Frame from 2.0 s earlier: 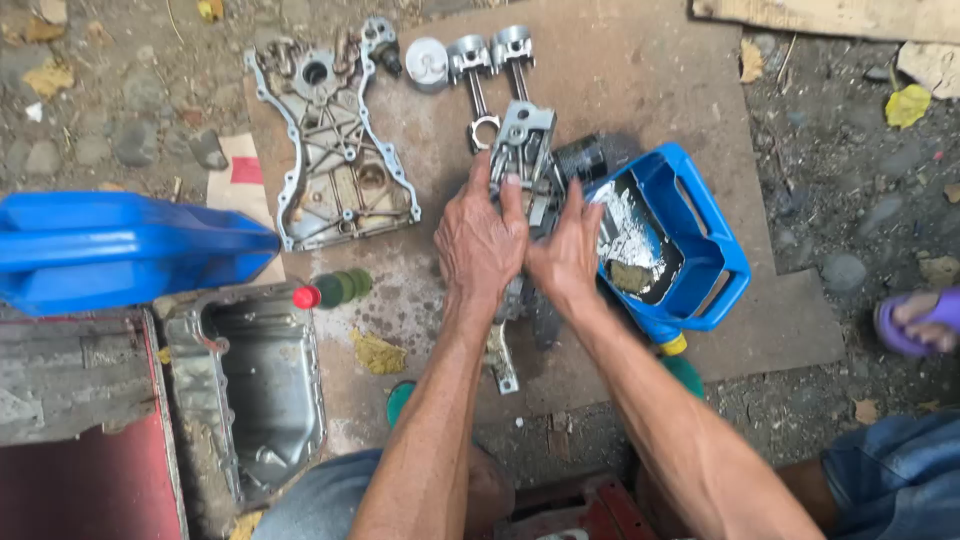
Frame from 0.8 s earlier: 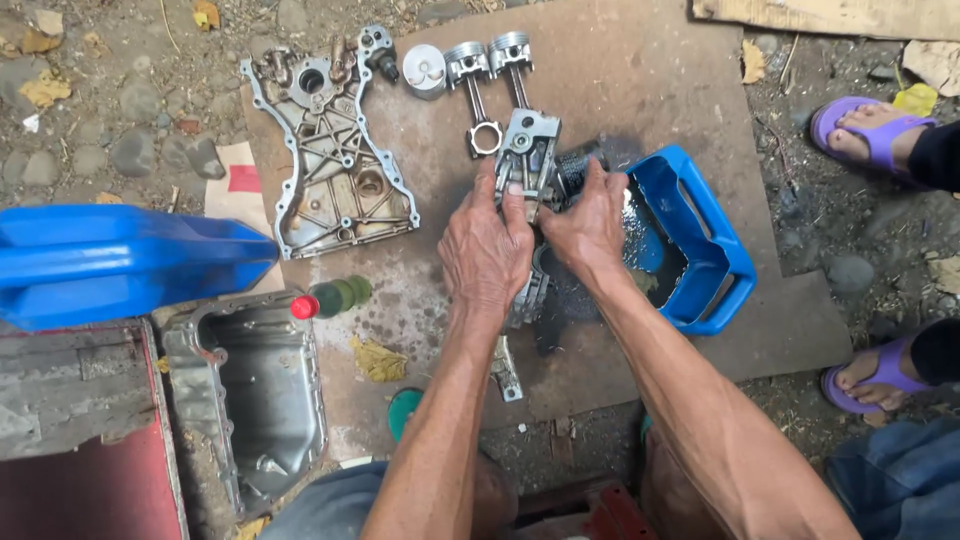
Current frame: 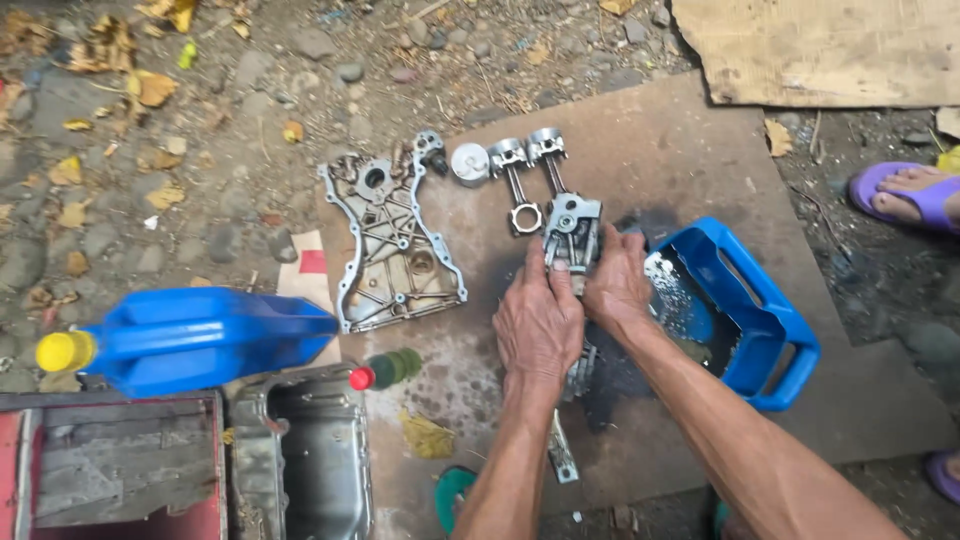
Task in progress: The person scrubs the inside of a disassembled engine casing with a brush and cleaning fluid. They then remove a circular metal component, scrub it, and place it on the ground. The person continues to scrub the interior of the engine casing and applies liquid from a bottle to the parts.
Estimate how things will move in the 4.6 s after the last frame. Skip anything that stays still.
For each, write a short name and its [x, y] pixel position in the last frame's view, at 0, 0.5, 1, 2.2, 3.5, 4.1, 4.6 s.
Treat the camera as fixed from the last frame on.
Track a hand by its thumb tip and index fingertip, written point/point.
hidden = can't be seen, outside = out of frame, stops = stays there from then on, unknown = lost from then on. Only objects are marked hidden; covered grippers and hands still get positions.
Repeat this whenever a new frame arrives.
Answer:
aluminium engine casing with oil filter: [573, 300] [568, 292] [582, 294] [542, 284] [549, 284] [553, 282] [558, 283]
left hand: [557, 268]/[542, 242] [549, 267]/[533, 243] [576, 277]/[544, 247] [530, 252]/[514, 232] [536, 251]/[517, 235] stops
right hand: [575, 276]/[604, 229] [584, 279]/[628, 231] [570, 275]/[613, 233] [554, 278]/[594, 245] [558, 275]/[604, 222] [552, 297]/[602, 242] [545, 327]/[580, 315]

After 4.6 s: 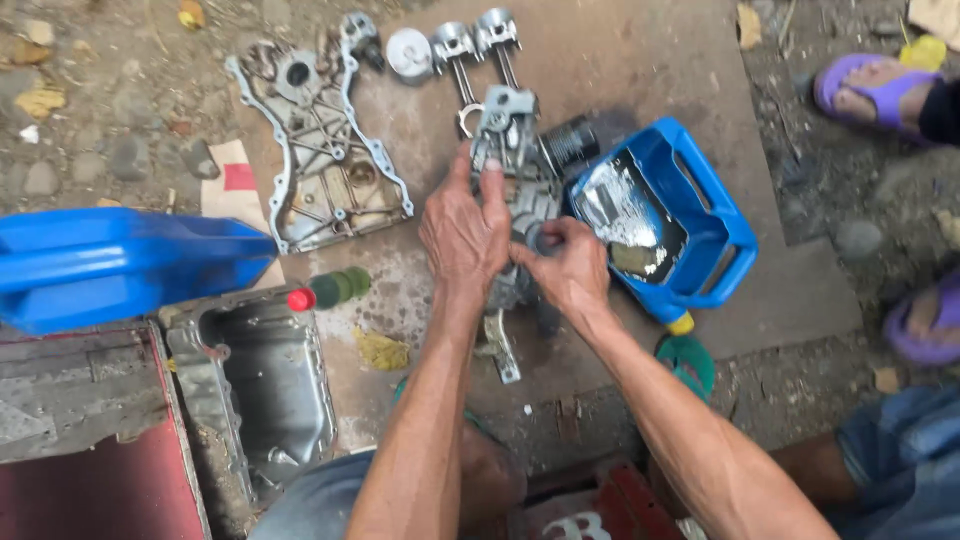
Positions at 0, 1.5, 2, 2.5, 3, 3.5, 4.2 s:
aluminium engine casing with oil filter: [516, 202] [501, 196] [546, 202] [545, 194] [541, 195] [551, 196] [539, 192]
small dark scrubbing pad: [543, 240] [603, 237] [554, 227] [557, 225] [551, 196] [554, 234] [556, 191]
left hand: [492, 168]/[471, 150] [462, 208]/[479, 228] [510, 212]/[525, 222] [509, 201]/[529, 212] [518, 201]/[534, 213] [522, 203]/[531, 214] [520, 202]/[527, 209]
right hand: [506, 251]/[543, 236] [603, 246]/[613, 254] [564, 221]/[572, 223] [551, 237]/[549, 233] [550, 205]/[547, 201] [553, 262]/[546, 259] [560, 192]/[555, 201]

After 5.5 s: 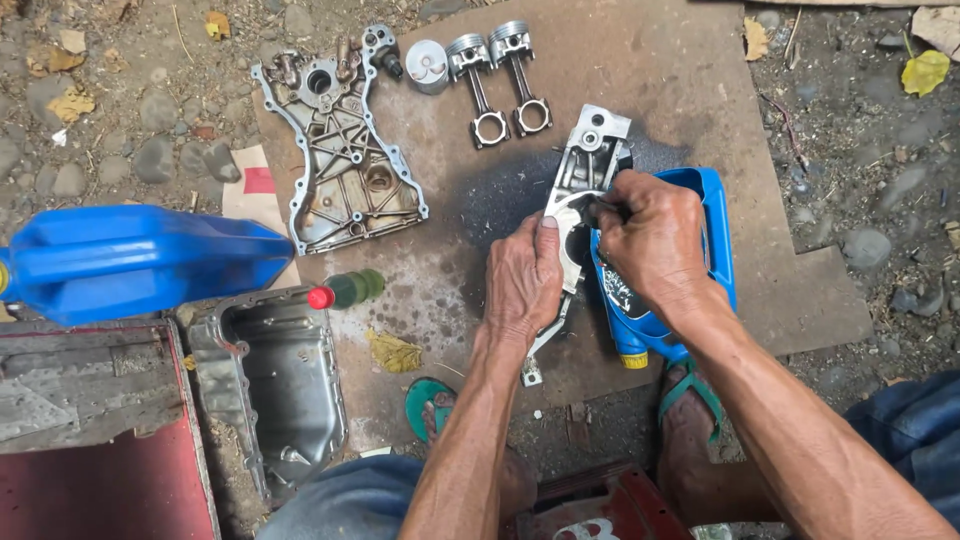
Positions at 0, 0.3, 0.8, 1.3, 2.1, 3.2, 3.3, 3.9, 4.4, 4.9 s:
aluminium engine casing with oil filter: [571, 213] [572, 203] [578, 200] [555, 207] [561, 209] [568, 212] [570, 208] [572, 204] [534, 205] [543, 194]
small dark scrubbing pad: [603, 207] [598, 201] [577, 221] [576, 204] [563, 212] [595, 205] [604, 205] [577, 211] [669, 254] [659, 200]
left hand: [545, 219]/[551, 220] [542, 221]/[550, 224] [551, 222]/[557, 231] [577, 276]/[517, 223] [564, 302]/[530, 271] [571, 300]/[535, 261] [570, 298]/[535, 260] [580, 298]/[537, 256] [533, 290]/[506, 261] [544, 278]/[511, 250]
right hand: [608, 214]/[608, 216] [610, 201]/[602, 205] [584, 224]/[576, 231] [571, 208]/[582, 212] [565, 224]/[566, 226] [593, 200]/[597, 209] [599, 201]/[608, 207] [575, 216]/[576, 215] [667, 254]/[676, 259] [655, 208]/[670, 206]

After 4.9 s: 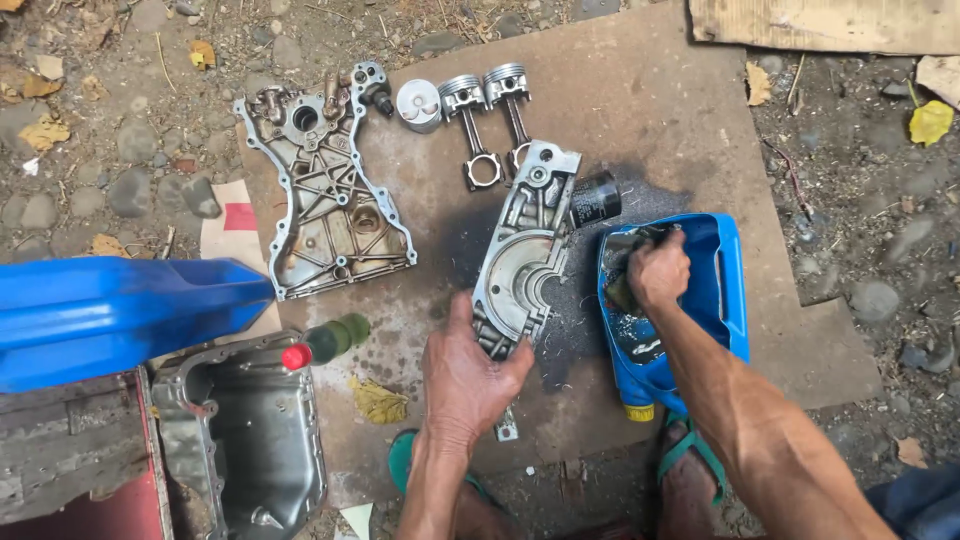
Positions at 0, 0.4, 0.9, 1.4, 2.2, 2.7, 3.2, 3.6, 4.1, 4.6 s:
aluminium engine casing with oil filter: [528, 255] [528, 252] [552, 255] [564, 253] [563, 254] [558, 255] [564, 247] [563, 246] [540, 243] [525, 265]
small dark scrubbing pad: [654, 237] [631, 295] [677, 305] [563, 289] [565, 274] [588, 253] [558, 292] [552, 295] [668, 285] hidden
left hand: [528, 347]/[494, 314] [530, 347]/[494, 315] [546, 347]/[512, 305] [556, 351]/[525, 313] [563, 356]/[529, 313] [564, 354]/[528, 315] [559, 346]/[525, 306] [548, 348]/[522, 306] [539, 336]/[503, 301] [521, 353]/[482, 317]
right hand: [649, 245]/[666, 243] [633, 329]/[636, 301] [665, 319]/[670, 305] [561, 296]/[563, 297] [563, 283]/[562, 282] [587, 253]/[594, 256] [554, 295]/[552, 303] [550, 308]/[550, 308] [672, 298]/[681, 286] [740, 307]/[745, 232]

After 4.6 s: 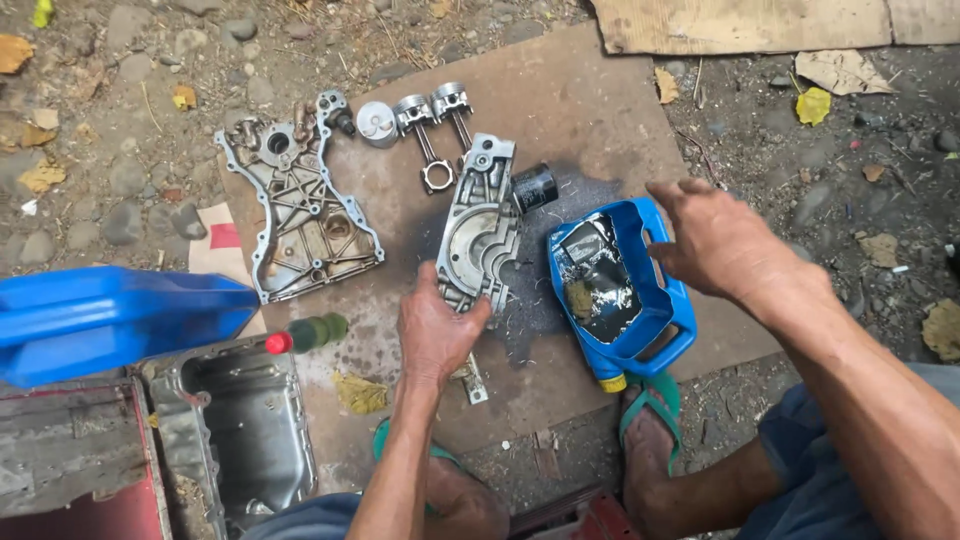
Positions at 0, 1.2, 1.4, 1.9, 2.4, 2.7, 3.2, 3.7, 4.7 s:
aluminium engine casing with oil filter: [483, 233] [458, 245] [462, 244] [459, 236] [462, 256] [468, 250] [471, 254] [466, 253] [473, 263]
left hand: [486, 304]/[452, 281] [451, 306]/[417, 291] [454, 305]/[419, 290] [453, 296]/[417, 282] [465, 327]/[425, 290] [477, 315]/[438, 295] [482, 320]/[447, 307] [475, 322]/[441, 306] [479, 333]/[447, 320]
right hand: [651, 247]/[648, 192] [592, 254]/[587, 219] [585, 260]/[578, 224] [589, 243]/[579, 207] [578, 278]/[577, 264] [560, 268]/[557, 250] [549, 288]/[541, 271] [547, 292]/[543, 280] [517, 299]/[496, 252]

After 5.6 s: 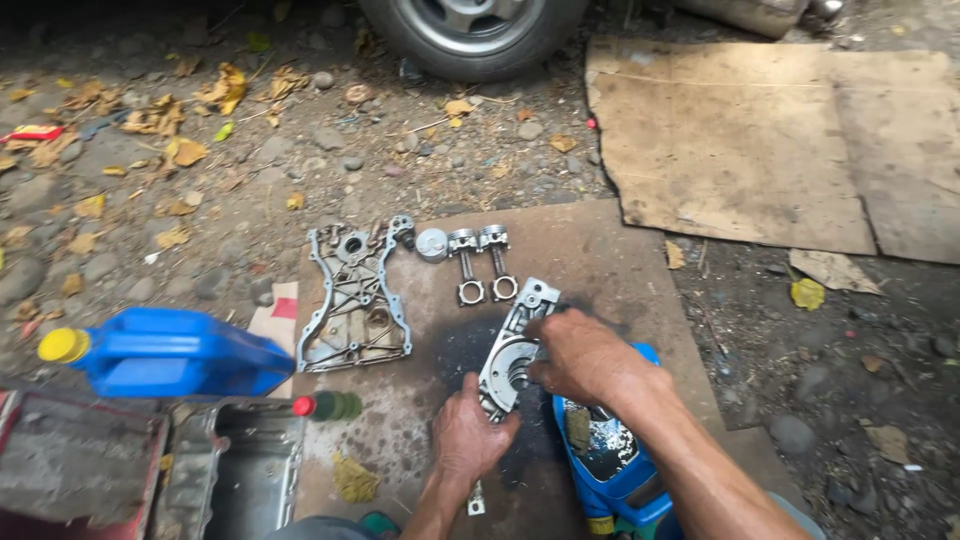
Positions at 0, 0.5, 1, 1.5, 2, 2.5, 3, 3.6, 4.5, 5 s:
aluminium engine casing with oil filter: [513, 354] [515, 357] [521, 351] [519, 354] [513, 346] [521, 350] [518, 343] [522, 347] [527, 331] [540, 333]
cut-open blue plastic jug: [612, 447] [612, 447] [612, 447] [612, 447] [612, 447] [612, 447] [612, 447] [578, 430] [538, 395] [538, 395]
small green bottle with red cap: [327, 405] [327, 405] [327, 405] [327, 405] [327, 405] [327, 405] [327, 405] [327, 405] [327, 405] [365, 396]
left hand: [510, 416]/[483, 398] [508, 418]/[489, 402] [514, 416]/[488, 395] [513, 415]/[485, 396] [510, 418]/[484, 403] [512, 415]/[485, 393] [511, 409]/[485, 391] [513, 414]/[488, 388] [516, 413]/[503, 389] [517, 401]/[497, 377]
right hand: [544, 370]/[534, 346] [548, 366]/[539, 333] [559, 363]/[545, 322] [562, 358]/[557, 333] [537, 379]/[526, 369] [577, 336]/[567, 316] [601, 445]/[603, 448] [521, 436]/[524, 425] [388, 335]/[385, 324] [346, 419]/[337, 381]

